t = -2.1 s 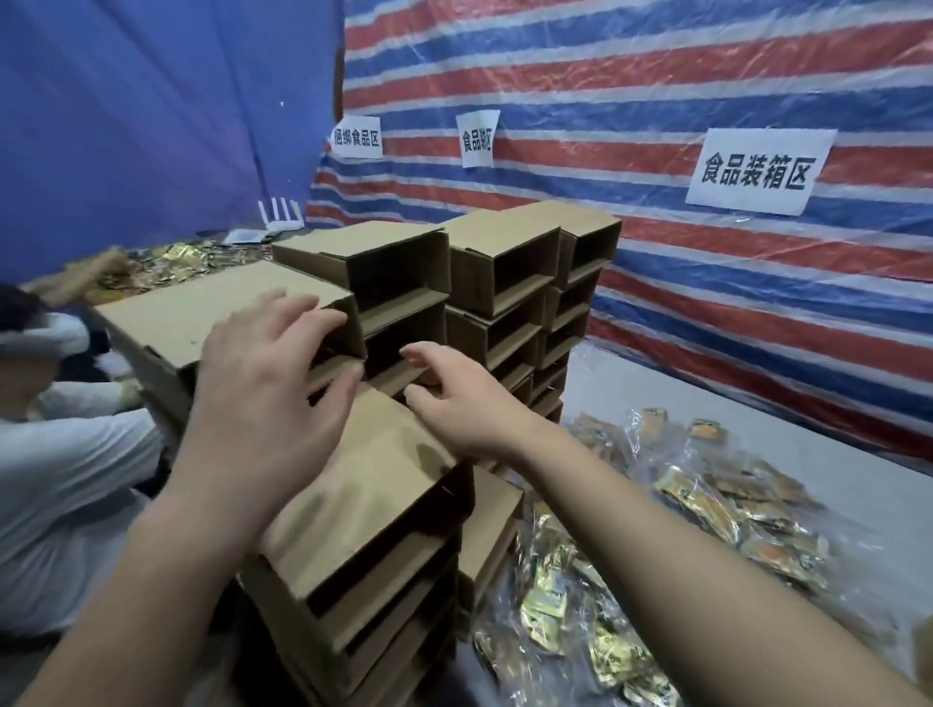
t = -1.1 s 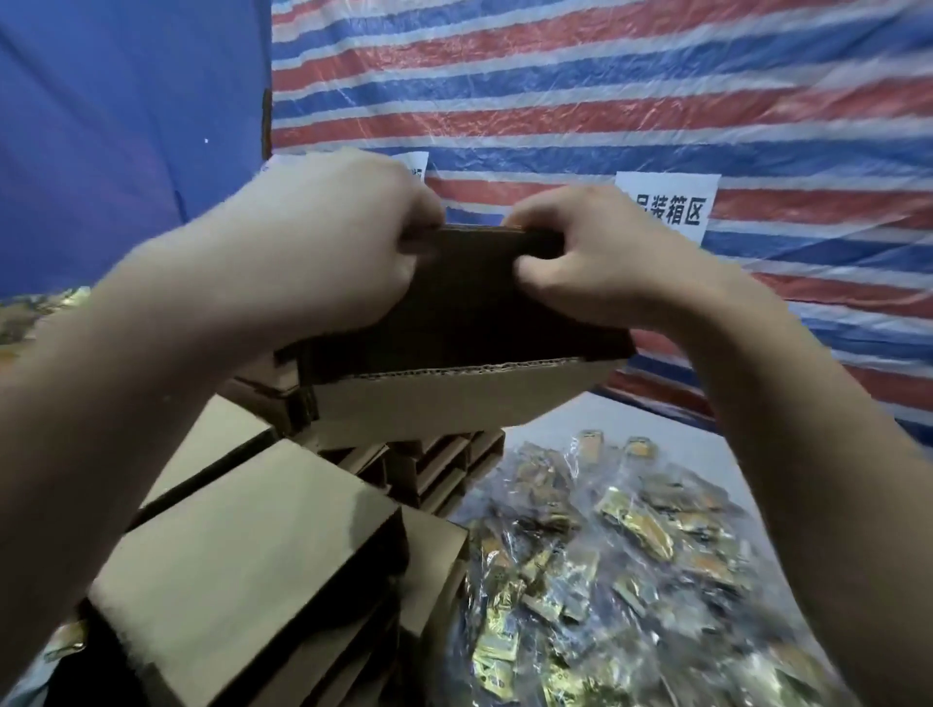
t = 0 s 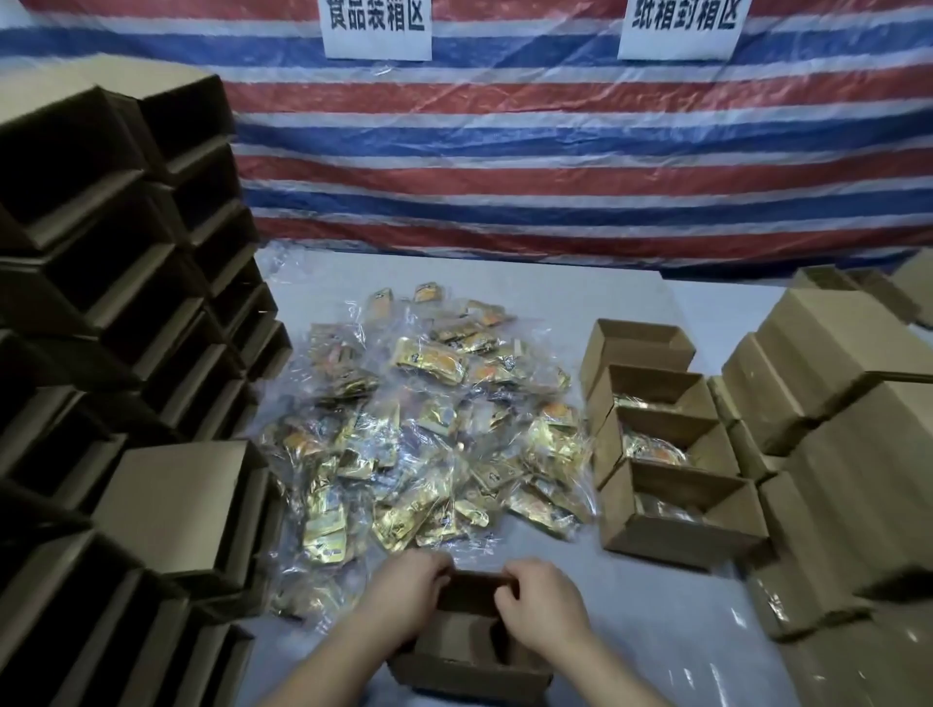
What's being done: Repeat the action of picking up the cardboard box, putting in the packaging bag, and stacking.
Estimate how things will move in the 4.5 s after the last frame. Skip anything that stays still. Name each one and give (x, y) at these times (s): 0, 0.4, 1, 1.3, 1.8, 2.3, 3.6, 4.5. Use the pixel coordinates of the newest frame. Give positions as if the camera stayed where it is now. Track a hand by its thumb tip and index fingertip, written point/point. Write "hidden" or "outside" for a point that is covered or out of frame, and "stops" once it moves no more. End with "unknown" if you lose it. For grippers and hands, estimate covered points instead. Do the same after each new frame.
open brown cardboard box: (469, 638) (459, 655) (458, 652) (469, 650) (467, 644) (466, 645) (476, 651) (476, 651)
clear bag of gold snack packets: (493, 464) (493, 464) (493, 464) (493, 464) (482, 476) (459, 483) (512, 509) (517, 473)
left hand: (444, 572)/(448, 582) (437, 585)/(438, 594) (410, 577)/(412, 567) (411, 575)/(422, 589) (413, 578)/(419, 597) (414, 574)/(421, 601) (447, 497)/(461, 504) (437, 443)/(465, 471)
right hand: (504, 587)/(507, 595) (494, 602)/(494, 610) (509, 527)/(492, 507) (496, 510)/(460, 480) (493, 517)/(462, 491) (450, 516)/(455, 490) (576, 456)/(534, 458) (543, 434)/(494, 434)

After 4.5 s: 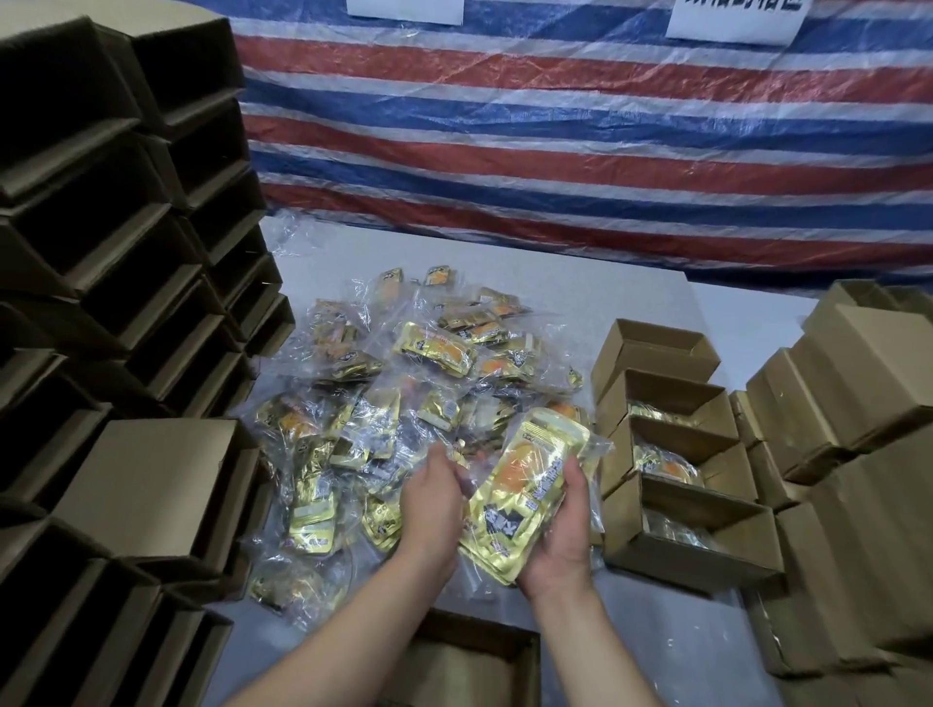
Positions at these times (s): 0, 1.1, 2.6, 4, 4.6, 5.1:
clear bag of gold snack packets: (522, 493) (416, 665) (447, 670) stops
clear bag of gold snack packets: (370, 426) (370, 426) (370, 426) (434, 485) (496, 494) (545, 542)
left hand: (436, 443)/(464, 477) (415, 585)/(410, 617) (402, 540)/(410, 554) (399, 391)/(413, 407) (477, 430)/(470, 429) (465, 533)/(461, 526)
right hand: (553, 447)/(499, 440) (419, 694)/(402, 658) (482, 503)/(472, 523) (426, 514)/(448, 445) (509, 436)/(465, 444) (550, 479)/(527, 479)

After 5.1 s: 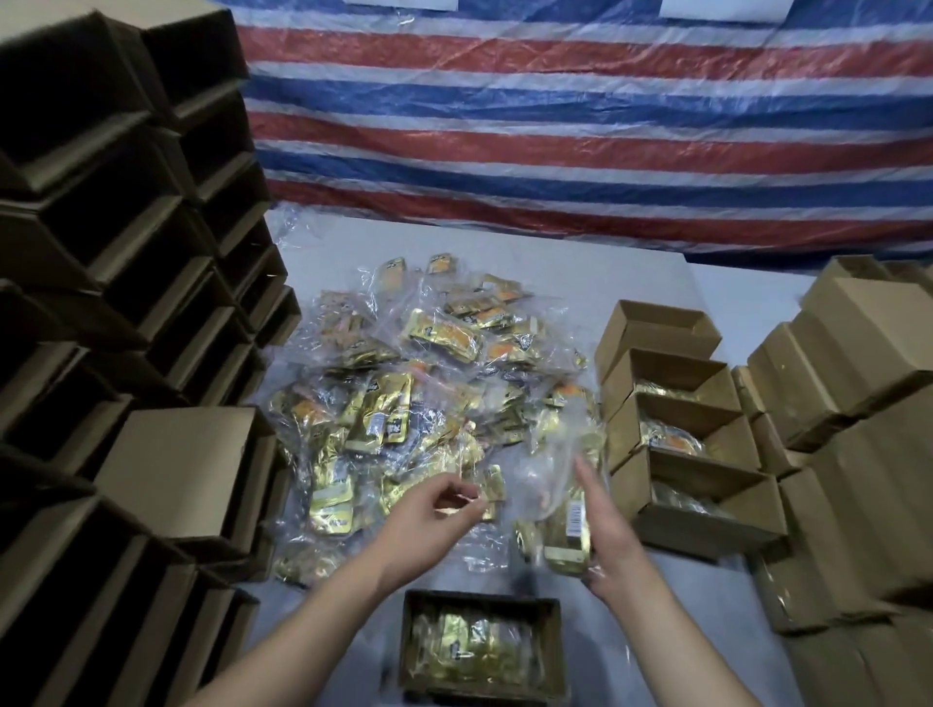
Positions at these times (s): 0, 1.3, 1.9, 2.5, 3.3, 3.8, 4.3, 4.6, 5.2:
open brown cardboard box: (481, 649) (482, 645) (487, 637) (578, 643) (718, 580) (723, 561) (722, 559) (721, 565) (730, 573)
clear bag of gold snack packets: (561, 510) (443, 646) (448, 635) (741, 562) stops
left hand: (486, 504)/(481, 498) (428, 581)/(439, 592) (432, 576)/(440, 575) (526, 565)/(523, 581) (667, 512)/(620, 512) (673, 495)/(641, 499) (672, 494)/(647, 499) (667, 489)/(632, 496) (513, 444)/(522, 458)
right hand: (565, 450)/(541, 454) (446, 655)/(432, 604) (460, 628)/(463, 640) (618, 600)/(636, 574) (755, 547)/(797, 525) (762, 529)/(782, 504) (764, 527)/(791, 498) (766, 529)/(794, 495) (656, 481)/(663, 463)

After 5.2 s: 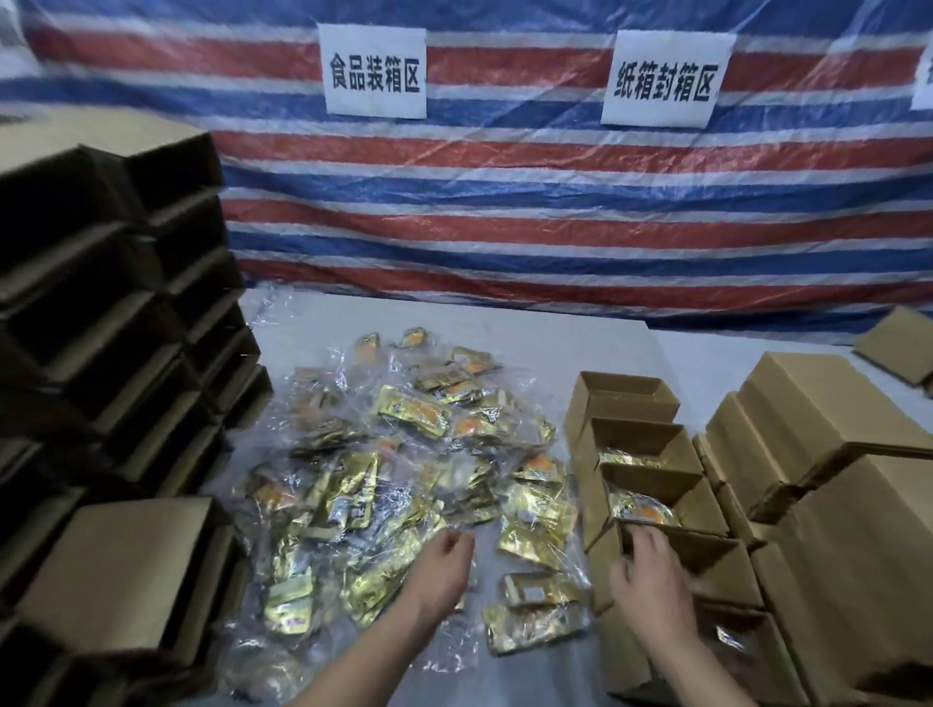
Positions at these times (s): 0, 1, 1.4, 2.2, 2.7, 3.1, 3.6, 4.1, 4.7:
open brown cardboard box: hidden outside outside outside (367, 333) (473, 580) outside outside outside
left hand: (468, 529)/(478, 544) outside outside outside (344, 235)/(335, 240) (442, 490)/(438, 496) (413, 645)/(413, 659) (404, 685)/(393, 697) (401, 686)/(393, 696)
right hand: (618, 562)/(625, 541) (14, 313)/(9, 287) outside outside (466, 253)/(467, 268) (537, 501)/(536, 514) (489, 658)/(487, 662) (485, 687)/(482, 684) (524, 625)/(526, 576)

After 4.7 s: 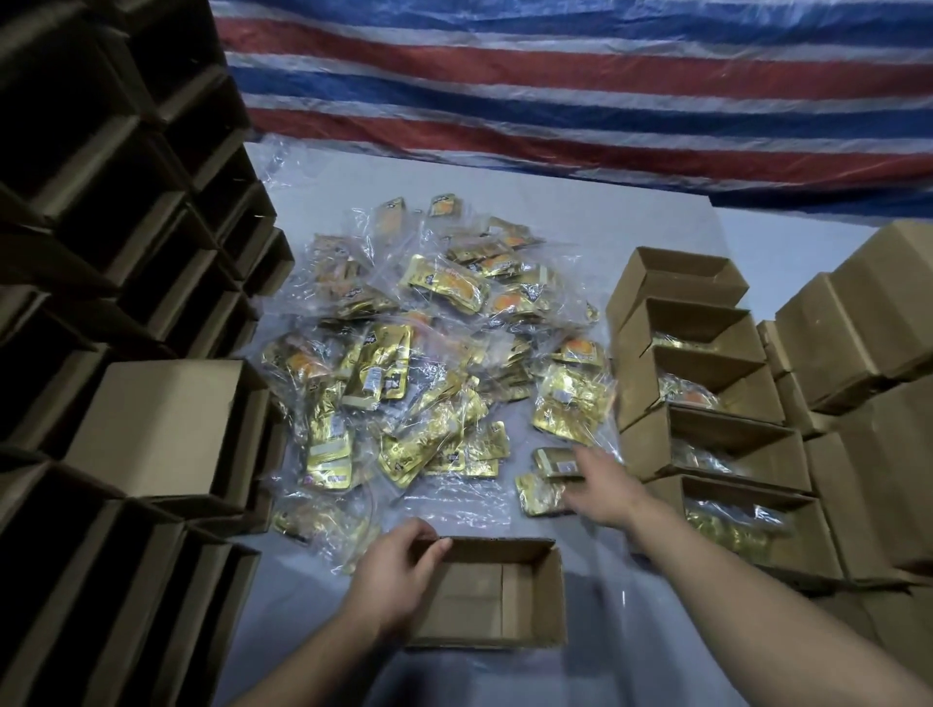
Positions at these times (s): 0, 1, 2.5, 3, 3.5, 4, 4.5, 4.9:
open brown cardboard box: (481, 593) (491, 589) (484, 598) (495, 603) (494, 605) (498, 611) (493, 603) (486, 594)
clear bag of gold snack packets: (557, 481) (546, 494) (541, 553) (481, 591) (459, 608) (463, 609) (480, 591) (484, 596)
left hand: (445, 538)/(438, 545) (449, 537)/(439, 546) (434, 539)/(440, 550) (440, 541)/(445, 562) (441, 539)/(446, 560) (446, 544)/(447, 564) (438, 542)/(444, 561) (430, 531)/(439, 551)
right hand: (561, 494)/(563, 452) (551, 518)/(556, 479) (522, 593)/(512, 532) (496, 631)/(473, 607) (480, 634)/(470, 596) (469, 608)/(476, 609) (451, 604)/(464, 620) (520, 472)/(517, 488)

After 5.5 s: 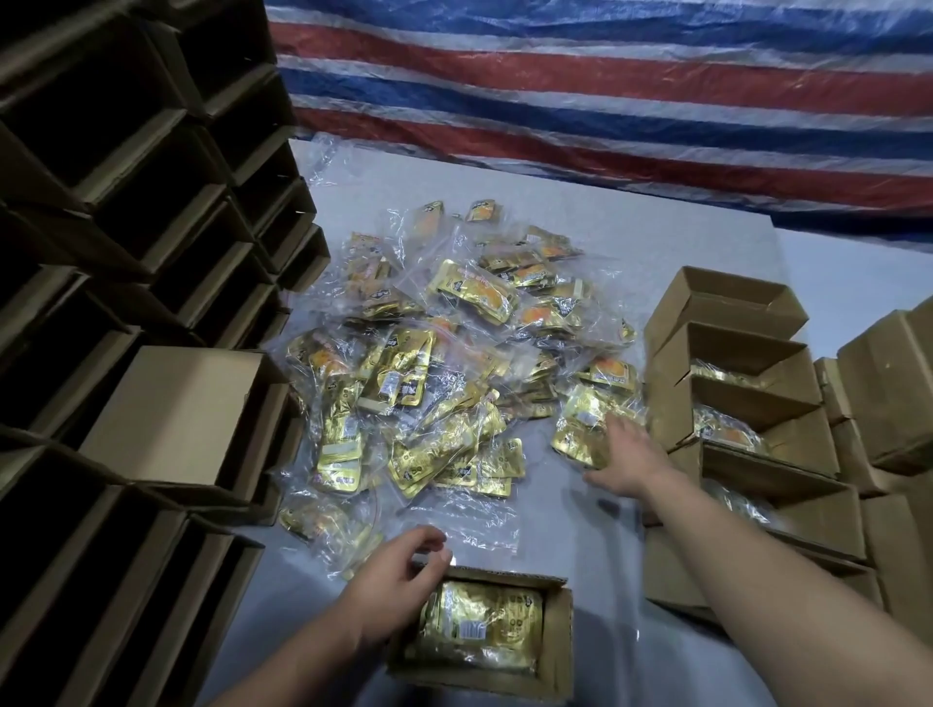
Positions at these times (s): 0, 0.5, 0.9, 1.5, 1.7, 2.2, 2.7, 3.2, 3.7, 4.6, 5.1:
open brown cardboard box: (484, 631) (485, 613) (486, 606) (485, 614) (485, 613) (479, 624) (482, 627) (476, 618) (476, 619) (481, 625) (478, 616)
clear bag of gold snack packets: (593, 424) (585, 424) (581, 425) (567, 459) (560, 464) (577, 467) (563, 511) (463, 612) (447, 618) stops
left hand: (448, 550)/(451, 541) (449, 541)/(450, 555) (450, 538)/(450, 551) (450, 540)/(448, 557) (451, 541)/(450, 554) (462, 531)/(463, 529) (429, 548)/(435, 540) (426, 542)/(423, 575) (430, 544)/(424, 577) (435, 545)/(432, 575) (431, 542)/(430, 572)
right hand: (580, 477)/(609, 410) (566, 473)/(589, 397) (569, 464)/(593, 387) (562, 493)/(578, 431) (556, 496)/(573, 437) (561, 475)/(572, 467) (544, 515)/(534, 506) (447, 630)/(439, 573) (474, 632)/(452, 592) (457, 634)/(481, 650) (466, 607)/(495, 633)

